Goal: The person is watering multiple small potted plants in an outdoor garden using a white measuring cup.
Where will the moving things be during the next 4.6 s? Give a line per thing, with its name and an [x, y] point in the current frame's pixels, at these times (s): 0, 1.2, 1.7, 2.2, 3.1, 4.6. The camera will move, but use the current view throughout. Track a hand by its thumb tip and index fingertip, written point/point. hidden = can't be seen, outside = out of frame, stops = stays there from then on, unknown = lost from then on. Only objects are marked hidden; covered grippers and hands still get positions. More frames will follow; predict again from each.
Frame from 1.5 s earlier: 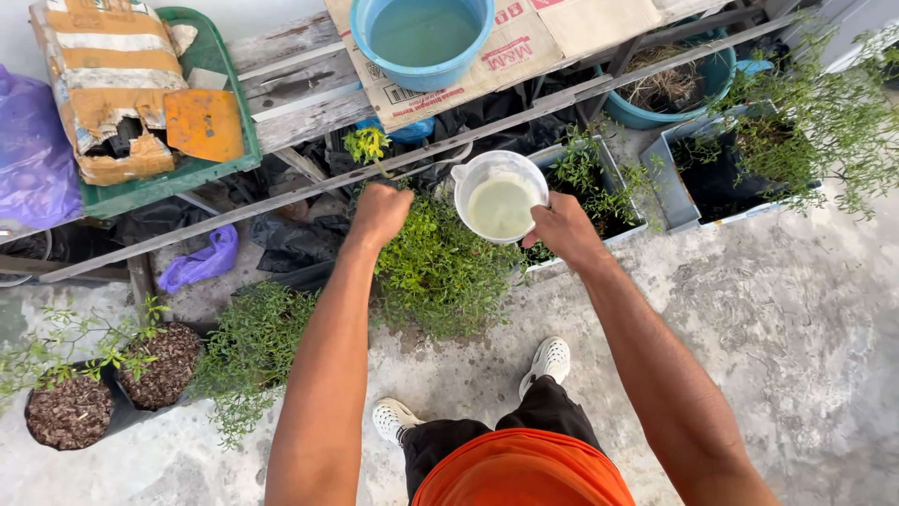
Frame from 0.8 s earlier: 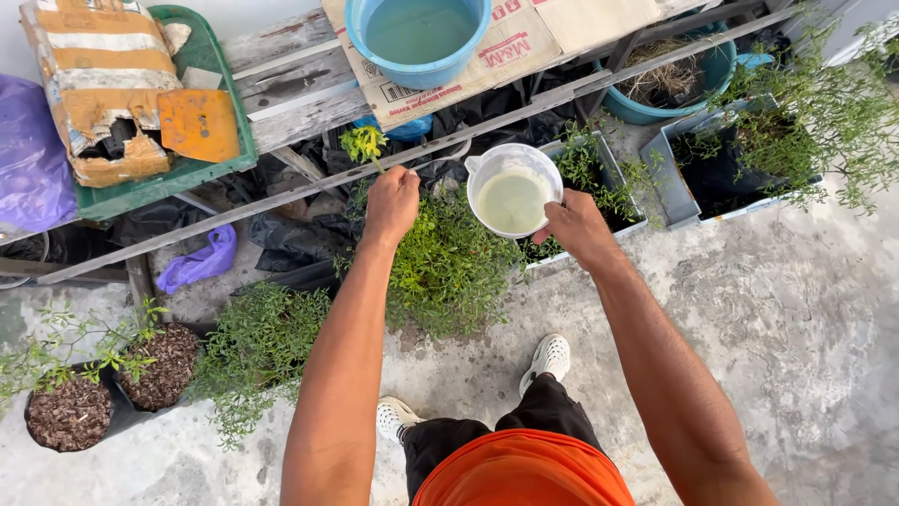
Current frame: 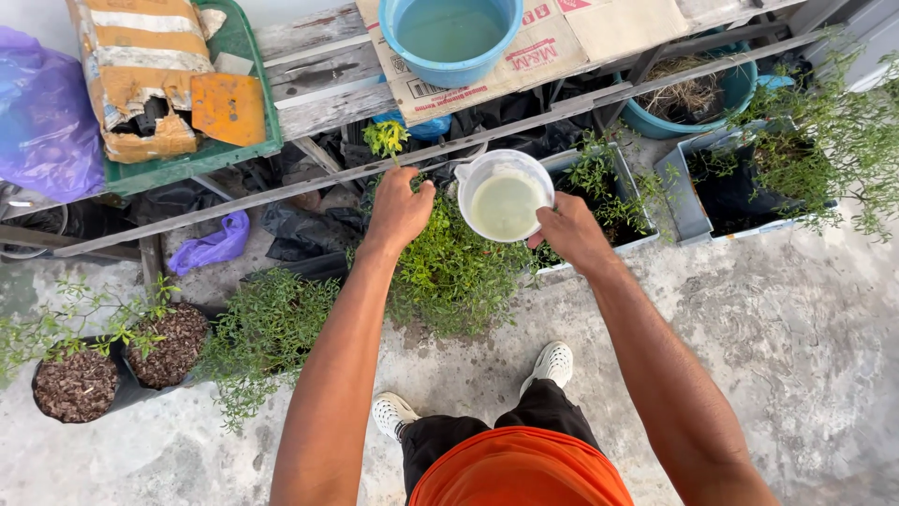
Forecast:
white translucent measuring cup: [504, 197] [413, 243] [491, 220] [554, 182] [555, 189] [481, 215]
left hand: [429, 184]/[415, 173] [437, 236]/[431, 239] [453, 206]/[433, 216] [420, 197]/[422, 220] [445, 211]/[445, 217] [393, 228]/[372, 221]
right hand: [541, 213]/[528, 208] [457, 248]/[456, 235] [521, 231]/[519, 226] [586, 204]/[574, 198] [590, 211]/[575, 207] [517, 227]/[506, 220]

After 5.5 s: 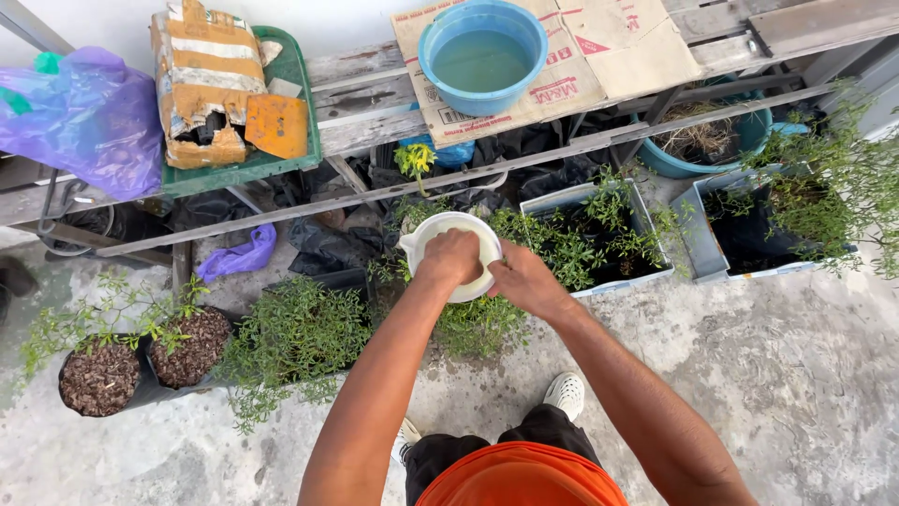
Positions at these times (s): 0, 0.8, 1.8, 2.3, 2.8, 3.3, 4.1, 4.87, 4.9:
white translucent measuring cup: [454, 256] [475, 246] [556, 215] [544, 219] [465, 220] [383, 222] [398, 232] [519, 223] [522, 220]
left hand: [467, 269]/[465, 260] [470, 235]/[453, 238] [486, 197]/[479, 218] [476, 206]/[458, 184] [409, 242]/[392, 214] [345, 253]/[331, 230] [364, 244]/[336, 222] [519, 233]/[519, 211] [523, 230]/[523, 208]
right hand: [491, 263]/[480, 257] [507, 259]/[500, 258] [588, 235]/[575, 230] [575, 238]/[562, 233] [498, 236]/[487, 228] [417, 232]/[409, 225] [426, 244]/[423, 238] [549, 245]/[553, 226] [553, 244]/[557, 223]

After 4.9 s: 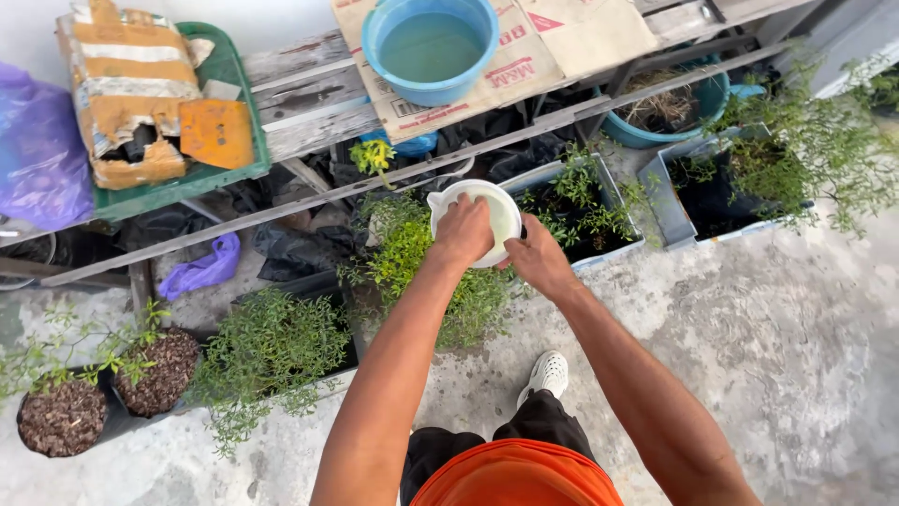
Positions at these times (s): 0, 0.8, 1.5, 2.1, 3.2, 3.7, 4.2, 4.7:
white translucent measuring cup: [476, 222] [453, 211] [505, 187] [524, 182] [499, 195] [512, 187] [454, 213] [340, 244]
left hand: [479, 231]/[477, 208] [492, 226]/[481, 234] [433, 154]/[432, 180] [447, 190]/[443, 207] [429, 241]/[410, 215] [467, 240]/[463, 208] [379, 266]/[372, 251] [274, 293]/[256, 278]
right hand: [508, 244]/[511, 221] [491, 223]/[494, 201] [539, 203]/[525, 202] [559, 199]/[541, 195] [536, 211]/[521, 208] [546, 204]/[532, 199] [490, 228]/[482, 217] [376, 254]/[370, 244]

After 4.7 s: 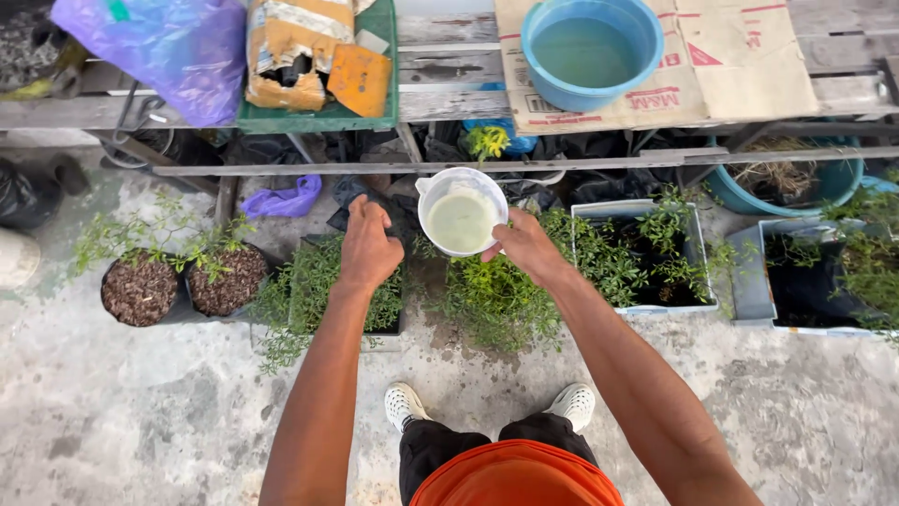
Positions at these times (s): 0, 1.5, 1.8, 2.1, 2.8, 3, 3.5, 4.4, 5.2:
white translucent measuring cup: [462, 212] [522, 237] [528, 239] [545, 239] [551, 201] [525, 206] [443, 186] [423, 216] [432, 225]
left hand: [391, 238]/[381, 219] [516, 266]/[506, 241] [512, 270]/[504, 242] [520, 265]/[497, 231] [516, 213]/[504, 178] [499, 213]/[504, 183] [425, 202]/[425, 178] [406, 237]/[402, 209] [413, 247]/[411, 218]
right hand: [494, 232]/[487, 221] [555, 249]/[555, 243] [527, 232]/[535, 214] [523, 256]/[530, 234] [521, 191]/[533, 201] [527, 166]/[540, 181] [503, 159]/[514, 171] [495, 152]/[504, 171] [520, 208]/[528, 188]

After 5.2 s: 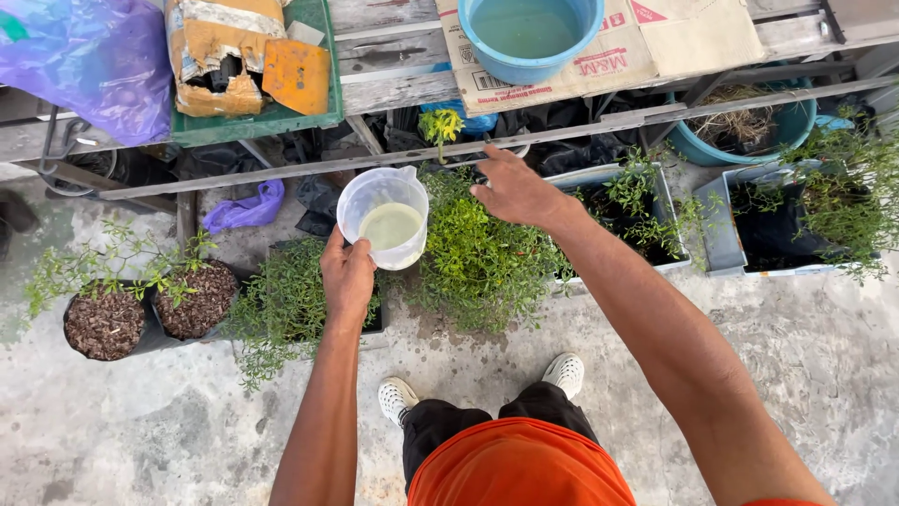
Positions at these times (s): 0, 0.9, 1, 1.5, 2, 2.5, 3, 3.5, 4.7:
white translucent measuring cup: [384, 216] [461, 217] [459, 220] [421, 217] [377, 213] [372, 219] [367, 222] [368, 222] [413, 189]
left hand: [366, 242]/[360, 213] [433, 250]/[406, 213] [432, 248]/[406, 213] [401, 237]/[398, 210] [361, 239]/[351, 210] [357, 243]/[344, 216] [353, 249]/[339, 221] [354, 248]/[339, 219] [399, 214]/[384, 185]
right hand: [470, 187]/[476, 166] [455, 245]/[455, 228] [452, 250]/[460, 241] [413, 193]/[423, 199] [421, 161]/[439, 177] [436, 161]/[458, 172] [450, 195]/[474, 203] [470, 205]/[460, 188] [465, 186]/[472, 171]

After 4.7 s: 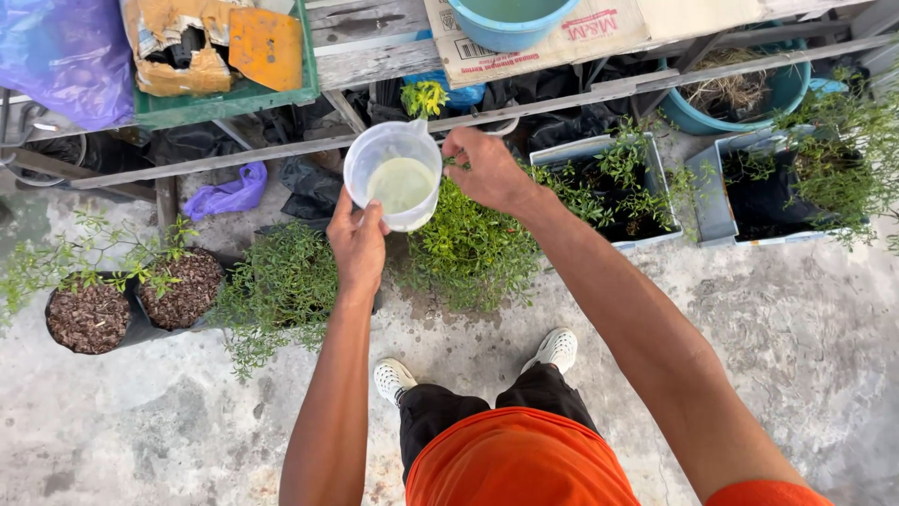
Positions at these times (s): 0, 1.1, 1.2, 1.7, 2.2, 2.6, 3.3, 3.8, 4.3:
white translucent measuring cup: [393, 174] [446, 234] [441, 231] [374, 193] [368, 214] [365, 217] [390, 188] [377, 201] [403, 180]
left hand: [379, 201]/[362, 171] [419, 268]/[390, 232] [414, 263]/[387, 229] [358, 219]/[342, 186] [352, 241]/[335, 209] [348, 246]/[331, 216] [370, 215]/[353, 183] [359, 228]/[347, 198] [385, 208]/[374, 178]
right hand: [448, 169]/[454, 152] [431, 268]/[439, 260] [421, 250]/[433, 245] [412, 148]/[426, 155] [400, 161]/[415, 167] [430, 134]/[445, 145] [455, 198]/[448, 181] [462, 180]/[453, 149] [540, 157]/[552, 124]

